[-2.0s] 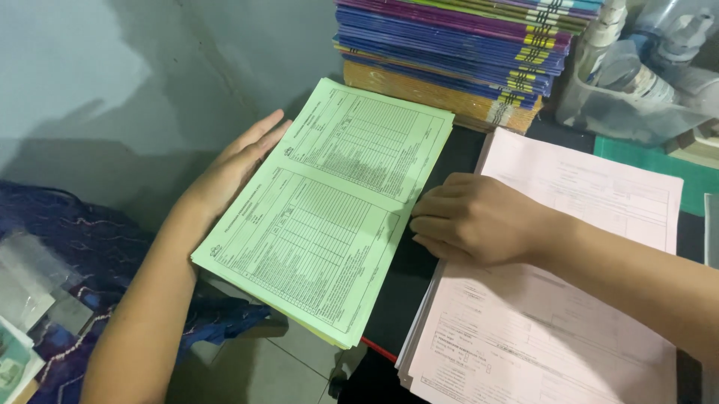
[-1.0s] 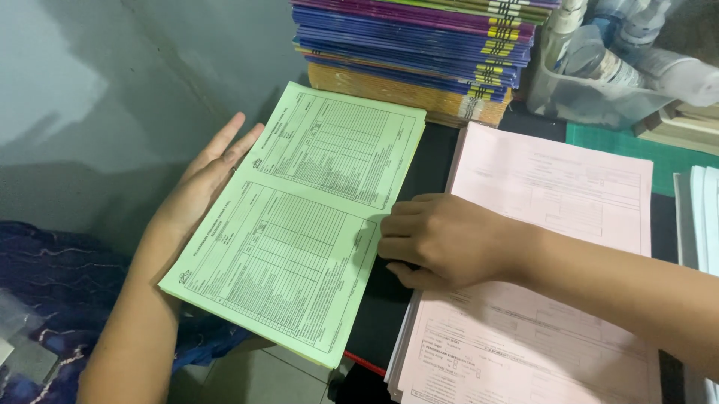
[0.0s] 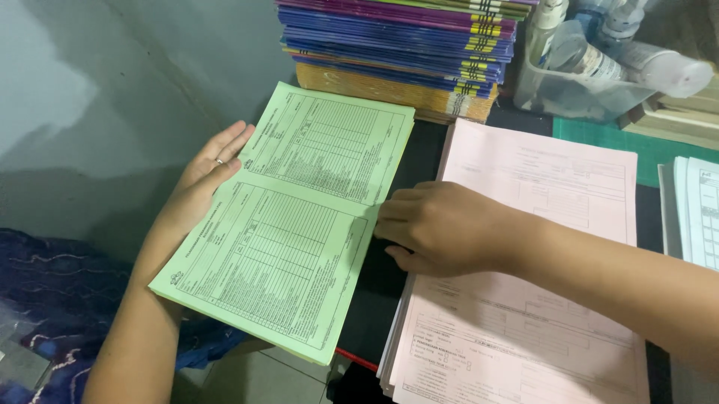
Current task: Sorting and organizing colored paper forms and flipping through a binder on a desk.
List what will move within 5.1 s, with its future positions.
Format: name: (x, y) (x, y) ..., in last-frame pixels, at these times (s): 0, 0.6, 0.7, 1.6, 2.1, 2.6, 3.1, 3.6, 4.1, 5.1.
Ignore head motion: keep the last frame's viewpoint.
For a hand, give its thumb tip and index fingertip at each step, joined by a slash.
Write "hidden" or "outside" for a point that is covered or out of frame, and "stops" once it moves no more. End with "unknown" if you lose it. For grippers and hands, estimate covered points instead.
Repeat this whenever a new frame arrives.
green form with two tables: (291, 208) (289, 210) (289, 209) (315, 204) stops
pink printed form: (526, 285) (526, 285) (526, 285) (526, 285) (526, 285) (526, 285) (526, 285) (526, 285) (521, 265) (517, 265)
left hand: (237, 163)/(241, 123) (247, 184)/(251, 131) (249, 186)/(251, 135) (442, 213)/(445, 175) (457, 225)/(486, 175) (456, 230)/(490, 202) (475, 241)/(499, 178) (466, 209)/(483, 162) (450, 197)/(445, 145) (442, 192)/(441, 161)
right hand: (391, 251)/(395, 239) (397, 234)/(391, 218) (395, 236)/(389, 216) (620, 224)/(611, 195) (625, 228)/(605, 198) (696, 274)/(645, 252) (670, 274)/(615, 209) (669, 258)/(614, 209) (644, 227)/(655, 238) (631, 225)/(662, 256)

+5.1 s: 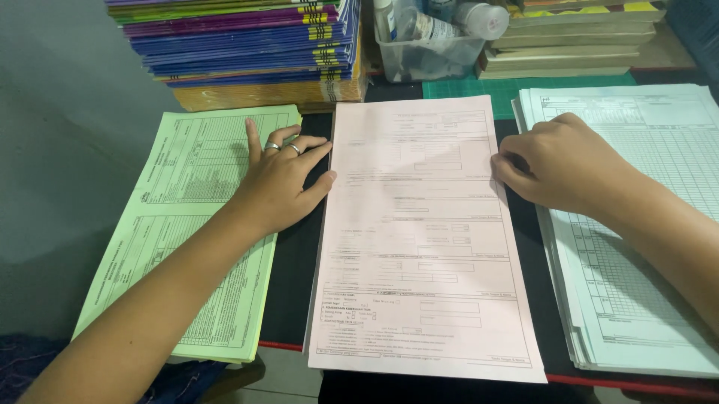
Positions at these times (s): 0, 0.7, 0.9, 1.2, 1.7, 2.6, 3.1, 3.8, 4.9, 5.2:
pink printed form: (420, 222) (419, 221) (418, 221) (419, 221) (416, 220) (416, 222) (416, 218) (416, 218) (418, 237) (418, 237)
left hand: (334, 175)/(330, 148) (316, 188)/(328, 145) (316, 189)/(329, 146) (335, 181)/(327, 143) (331, 181)/(326, 146) (333, 188)/(330, 133) (348, 203)/(336, 144) (314, 183)/(340, 137) (316, 190)/(341, 150) (335, 150)/(366, 127)
right hand: (497, 159)/(528, 178) (505, 163)/(509, 164) (507, 165)/(509, 162) (492, 169)/(515, 170) (486, 168)/(513, 169) (514, 154)/(517, 163) (507, 159)/(506, 163) (515, 158)/(520, 171) (583, 134)/(579, 149) (699, 274)/(696, 265)

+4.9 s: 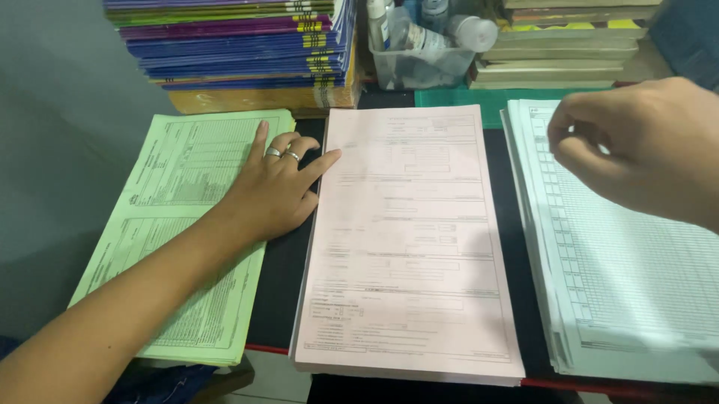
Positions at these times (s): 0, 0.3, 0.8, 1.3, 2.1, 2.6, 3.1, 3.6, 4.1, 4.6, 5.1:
white four-panel form: hidden hidden outside outside outside outside outside (689, 216) (684, 219) (674, 220) (671, 219)
left hand: (309, 190)/(335, 151) (329, 150)/(359, 129) outside outside outside outside (617, 209)/(600, 212) (522, 221)/(556, 155) (513, 170)/(565, 85) (523, 174)/(584, 86) (511, 158)/(616, 85)
right hand: (567, 140)/(564, 154) (675, 275)/(672, 267) outside outside outside outside outside outside outside (709, 379)/outside outside

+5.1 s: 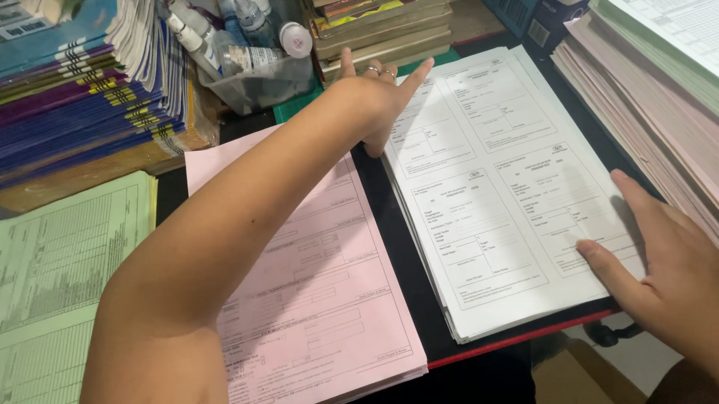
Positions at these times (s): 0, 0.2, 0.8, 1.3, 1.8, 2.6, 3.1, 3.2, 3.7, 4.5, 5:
white four-panel form: (494, 177) (493, 178) (498, 180) (501, 179) (499, 178) (508, 203) stops
white grid form: (672, 28) (672, 28) (672, 28) (672, 28) (672, 28) (672, 28) outside outside outside outside (529, 170)
left hand: (367, 155)/(430, 61) (364, 152)/(432, 60) (369, 159)/(428, 67) (372, 156)/(428, 68) (372, 151)/(432, 70) (471, 94)/(542, 41) (712, 120)/outside outside outside (612, 93)/(607, 126) (413, 135)/(425, 151)
right hand: (585, 246)/(619, 174) (595, 243)/(607, 178) (557, 167)/(567, 110) (560, 255)/(578, 134) (575, 315)/(592, 184) (608, 288)/(611, 229) (621, 267)/(611, 241) (625, 268)/(611, 241) (628, 265)/(611, 238) (645, 247)/(654, 235) (634, 263)/(632, 243)

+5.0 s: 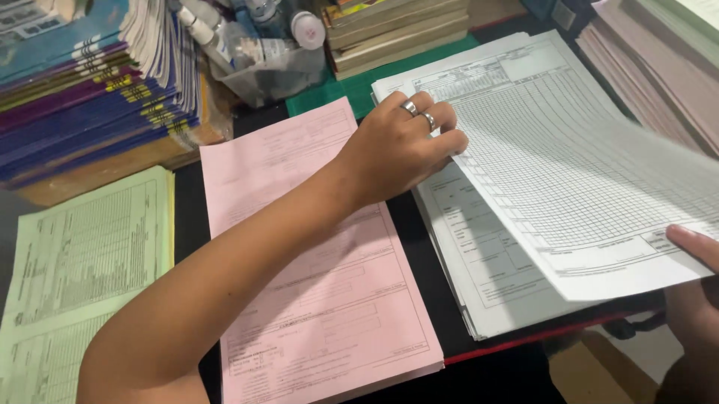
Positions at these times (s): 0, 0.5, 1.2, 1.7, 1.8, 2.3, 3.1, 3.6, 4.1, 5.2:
white grid form: (562, 168) (536, 172) (527, 178) (520, 171) (519, 172) (534, 173) (531, 179) (315, 147) stops
green docket form with boxes: (691, 20) (691, 20) (691, 20) (691, 20) (691, 20) (691, 20) (691, 20) (691, 20) outside (335, 298)
left hand: (435, 130)/(448, 147) (415, 190)/(418, 112) (385, 178)/(425, 63) (393, 186)/(434, 77) (396, 185)/(432, 79) (406, 178)/(437, 57) (409, 187)/(451, 71) (647, 93)/outside outside (264, 263)/(265, 259)
right hand: (666, 262)/(664, 241) (630, 294)/(579, 258) (627, 316)/(602, 249) (602, 291)/(623, 181) (602, 287)/(628, 183) (613, 269)/(637, 181) (602, 255)/(610, 193) (614, 252)/(634, 214) (614, 250)/(629, 216) (518, 239)/(516, 230)

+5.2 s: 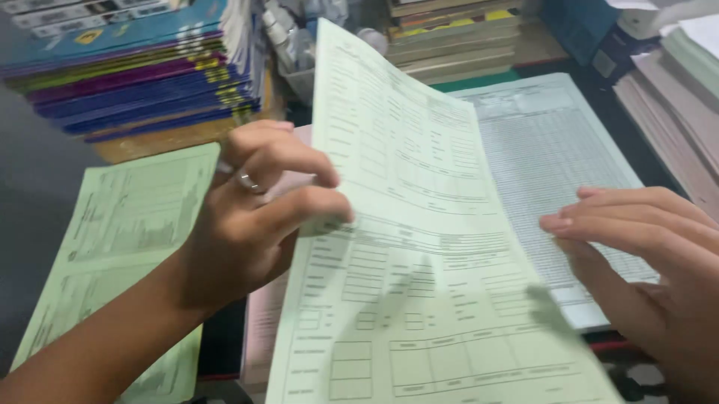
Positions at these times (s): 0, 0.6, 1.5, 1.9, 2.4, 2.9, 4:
green docket form with boxes: (410, 241) (88, 309) (85, 288) (71, 275) (66, 276) (72, 270) (54, 265)
left hand: (345, 211)/(342, 211) (36, 319)/(31, 280) outside outside/(3, 284) outside/(8, 277) (20, 338)/(16, 277) outside/(180, 286)
right hand: (560, 236)/(560, 226) (254, 242)/(211, 230) (200, 240)/(182, 232) (190, 239)/(172, 225) (172, 227)/(166, 225) (192, 232)/(169, 220) (396, 232)/(388, 203)

